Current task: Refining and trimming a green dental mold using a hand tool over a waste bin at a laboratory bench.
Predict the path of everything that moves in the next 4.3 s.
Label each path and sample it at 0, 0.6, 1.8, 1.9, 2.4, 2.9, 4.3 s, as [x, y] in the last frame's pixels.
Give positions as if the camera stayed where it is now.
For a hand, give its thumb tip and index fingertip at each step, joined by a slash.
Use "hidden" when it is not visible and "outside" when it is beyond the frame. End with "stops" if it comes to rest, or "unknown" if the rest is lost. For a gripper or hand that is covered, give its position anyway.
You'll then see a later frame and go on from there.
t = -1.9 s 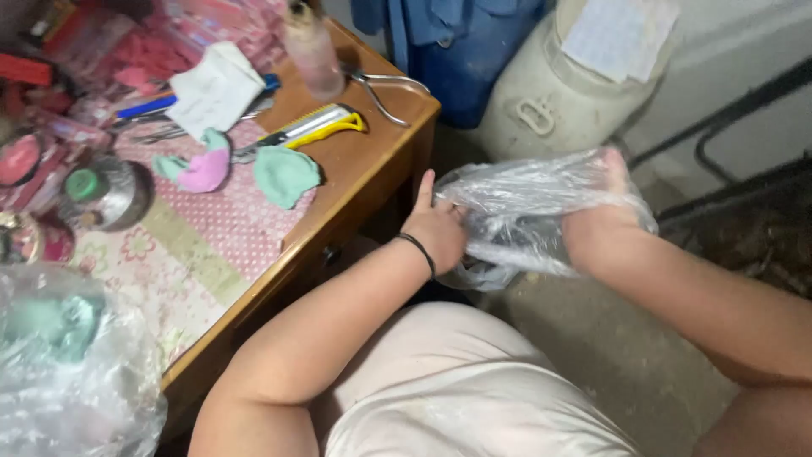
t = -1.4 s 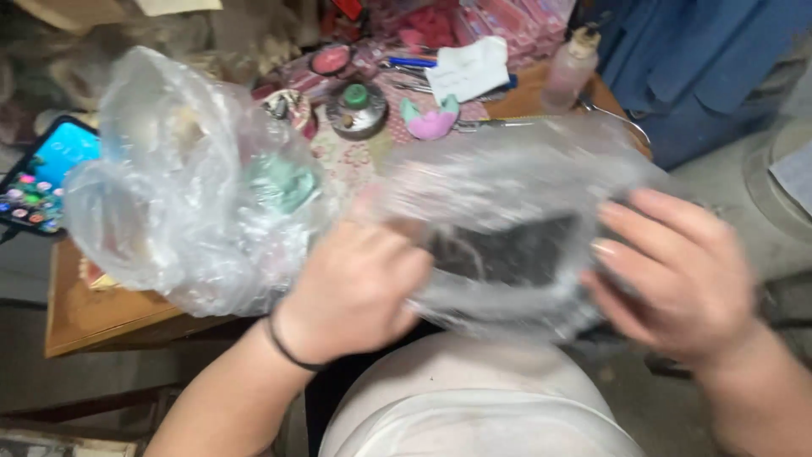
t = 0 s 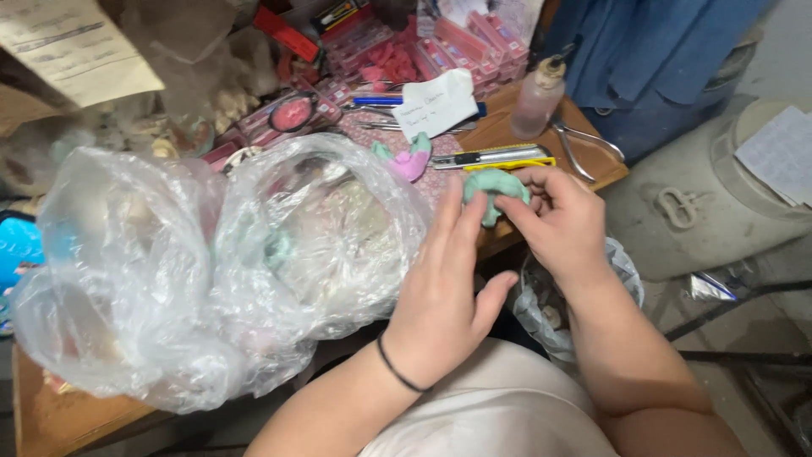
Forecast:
green dental mold: [496, 193] [614, 245] [617, 257] [606, 257] [574, 248] [591, 236] [608, 260]
metal cutting pliers: [581, 143] [581, 143] [581, 143] [581, 143] [584, 141] [676, 275] [670, 294]
left hand: [510, 271]/[481, 196] [655, 240]/[642, 224] [648, 256]/[643, 231] [639, 254]/[637, 228] [606, 250]/[602, 217] [632, 228]/[623, 213] [645, 254]/[637, 241]
right hand: [501, 198]/[514, 181] [662, 244]/[671, 265] [674, 235]/[671, 242] [666, 214]/[671, 194] [587, 184]/[604, 164] [657, 304]/[638, 287] [652, 324]/[639, 283]

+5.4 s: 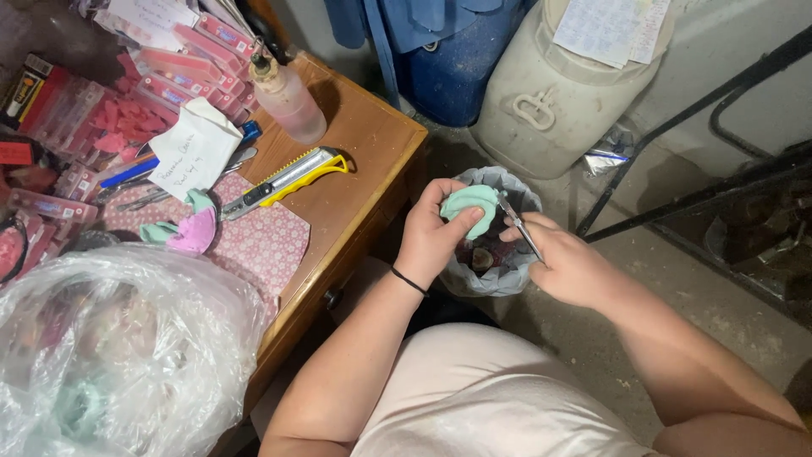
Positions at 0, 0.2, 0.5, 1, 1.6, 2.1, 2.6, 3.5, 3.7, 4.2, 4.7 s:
green dental mold: [471, 209] [471, 208] [471, 211] [469, 211] [475, 214] [475, 223] [471, 230] [493, 210] [476, 210] [481, 213] [477, 225]
metal cutting pliers: [519, 225] [518, 226] [517, 227] [512, 226] [515, 225] [507, 227] [504, 228] [534, 205] [543, 196] [530, 222] [518, 228]
left hand: [477, 206]/[464, 189] [474, 207]/[470, 187] [472, 209]/[468, 193] [470, 210]/[470, 201] [476, 214]/[477, 203] [475, 222]/[476, 214] [473, 233]/[472, 220] [490, 216]/[499, 190] [473, 216]/[473, 196] [479, 204]/[485, 198] [473, 215]/[475, 212]
right hand: [540, 264]/[507, 242] [539, 265]/[504, 238] [540, 259]/[513, 245] [537, 263]/[501, 236] [538, 257]/[506, 238] [530, 255]/[513, 254] [532, 254]/[514, 249] [560, 225]/[544, 186] [587, 225]/[563, 180] [552, 263]/[514, 221] [543, 255]/[521, 254]

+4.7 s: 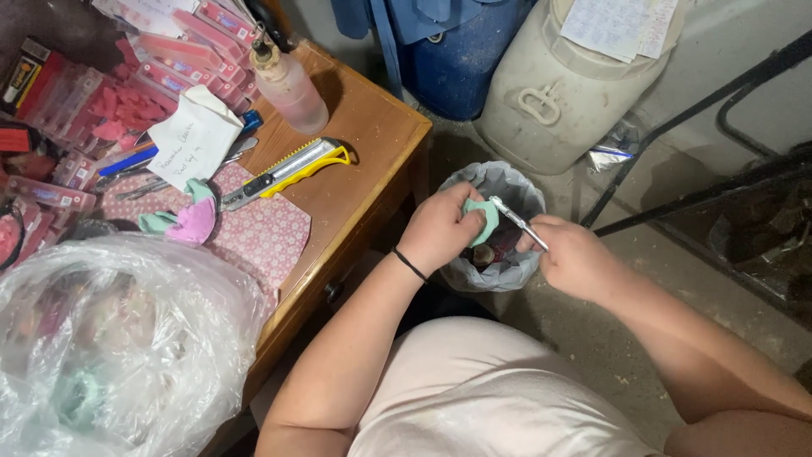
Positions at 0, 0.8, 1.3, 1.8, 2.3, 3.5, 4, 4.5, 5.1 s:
green dental mold: [480, 221] [472, 198] [469, 202] [482, 216] [480, 214] [466, 208] [505, 224] [475, 238] [410, 253]
metal cutting pliers: [521, 225] [519, 228] [517, 228] [513, 226] [509, 221] [520, 207] [541, 205] [525, 146] [352, 112]
left hand: [476, 211]/[478, 208] [475, 198]/[476, 192] [473, 202]/[475, 192] [483, 215]/[478, 215] [483, 209]/[482, 209] [474, 214]/[473, 191] [501, 236]/[511, 202] [479, 243]/[482, 226] [415, 261]/[412, 233]
right hand: [546, 252]/[523, 251] [538, 264]/[506, 234] [540, 254]/[520, 256] [533, 258]/[500, 232] [526, 251]/[505, 239] [548, 249]/[529, 215] [571, 217]/[563, 189] [519, 182]/[514, 153] [361, 146]/[363, 119]

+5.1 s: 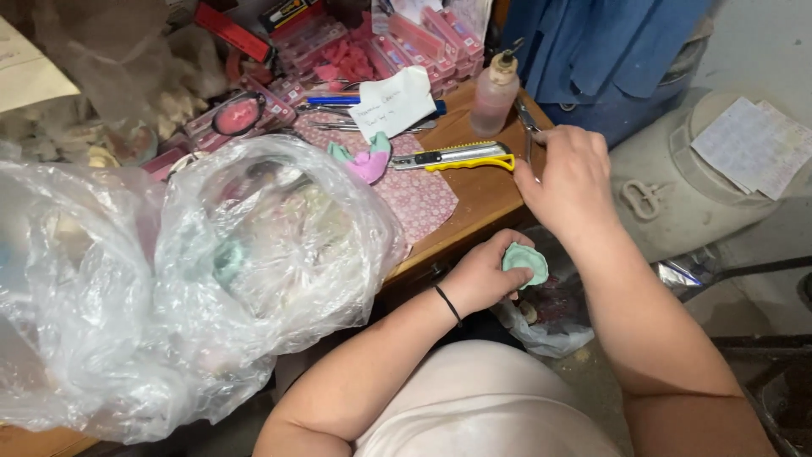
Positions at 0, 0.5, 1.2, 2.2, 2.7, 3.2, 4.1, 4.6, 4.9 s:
green dental mold: [524, 265] [512, 270] [605, 266] [603, 272] [589, 266] [595, 259] [587, 255] [576, 241] [575, 239]
yellow and silver utility knife: [457, 157] [456, 162] [649, 285] [618, 281] [605, 270] [619, 277] [604, 271] [592, 262] [621, 251]
left hand: [528, 273]/[530, 250] [519, 277]/[508, 252] [612, 260]/[627, 239] [612, 261]/[622, 256] [600, 255]/[605, 254] [602, 248]/[608, 244] [594, 242]/[607, 232] [574, 228]/[582, 215] [579, 245]/[579, 223]
right hand: [523, 160]/[538, 139] [444, 180]/[442, 155] [652, 276]/[635, 266] [593, 303]/[612, 282] [592, 289]/[604, 282] [592, 297]/[610, 272] [573, 292]/[604, 265] [583, 262]/[588, 271] [616, 259]/[624, 247]

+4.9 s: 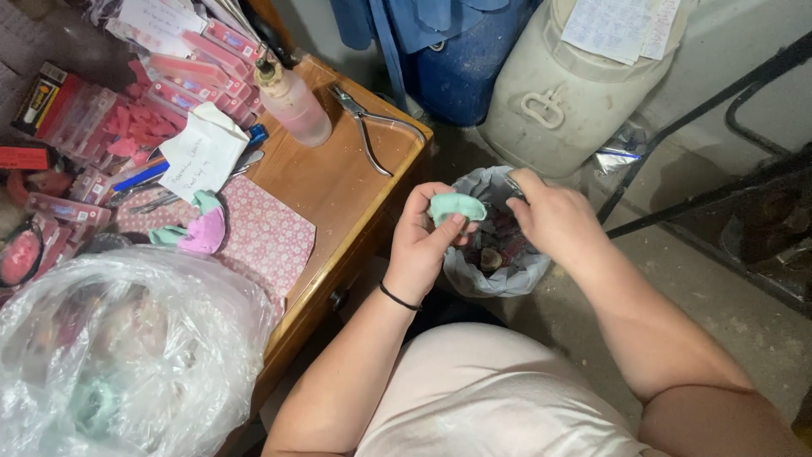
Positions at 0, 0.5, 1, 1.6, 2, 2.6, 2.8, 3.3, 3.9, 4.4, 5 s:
green dental mold: [457, 209] [465, 222] [472, 227] [473, 229] [472, 229] [470, 228] [466, 228] [468, 227] [458, 218] [470, 233] [469, 229]
yellow and silver utility knife: [518, 192] [505, 234] [506, 236] [508, 238] [503, 239] [497, 237] [497, 238] [497, 235] [510, 216] [511, 229] [491, 218]
left hand: [462, 215]/[455, 191] [464, 221]/[465, 204] [466, 225]/[473, 206] [468, 228]/[473, 207] [464, 232]/[473, 209] [463, 233]/[470, 209] [464, 233]/[469, 209] [465, 231]/[468, 207] [460, 226]/[453, 204] [475, 230]/[474, 206] [472, 226]/[470, 203]
right hand: [512, 205]/[517, 188] [497, 242]/[507, 224] [497, 245]/[509, 231] [501, 245]/[518, 242] [499, 239]/[517, 247] [491, 238]/[516, 248] [493, 237]/[516, 251] [493, 242]/[508, 249] [500, 224]/[505, 216] [484, 264]/[499, 227] [485, 235]/[490, 227]

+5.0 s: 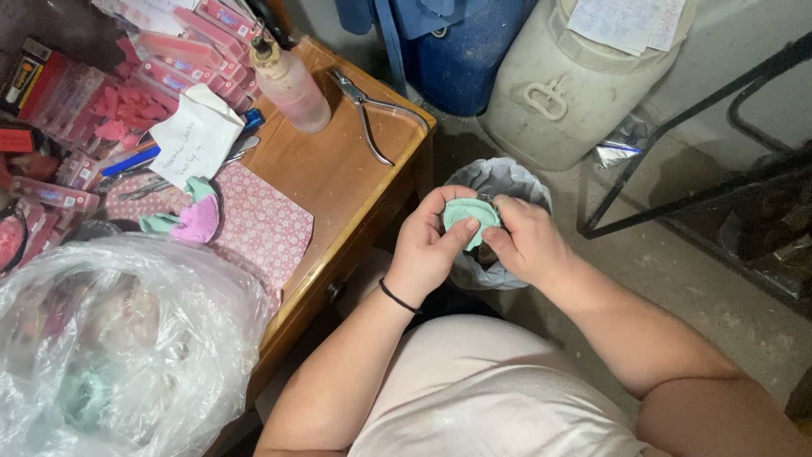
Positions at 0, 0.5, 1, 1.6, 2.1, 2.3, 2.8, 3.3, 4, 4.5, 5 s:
green dental mold: [471, 221] [465, 211] [468, 215] [472, 223] [461, 221] [456, 220] [456, 213] [467, 230] [461, 218] [463, 231] [455, 221]
yellow and silver utility knife: [494, 211] [502, 209] [511, 207] [500, 222] hidden hidden hidden [500, 222] [486, 218] [483, 212] [477, 212]
left hand: [474, 218]/[473, 195] [466, 213]/[457, 192] [474, 210]/[465, 202] [474, 216]/[485, 199] [461, 215]/[467, 207] [455, 214]/[461, 207] [455, 208]/[457, 192] [467, 223]/[477, 201] [461, 210]/[467, 199] [469, 219]/[473, 208] [453, 208]/[460, 203]
right hand: [487, 227]/[492, 220] [481, 209]/[495, 219] [498, 253]/[505, 199] [484, 263]/[492, 212] [465, 234]/[476, 224] [468, 230]/[475, 234] [469, 228]/[480, 245] [473, 278]/[493, 212] [471, 234]/[493, 230] [474, 252]/[486, 243] [474, 232]/[488, 248]

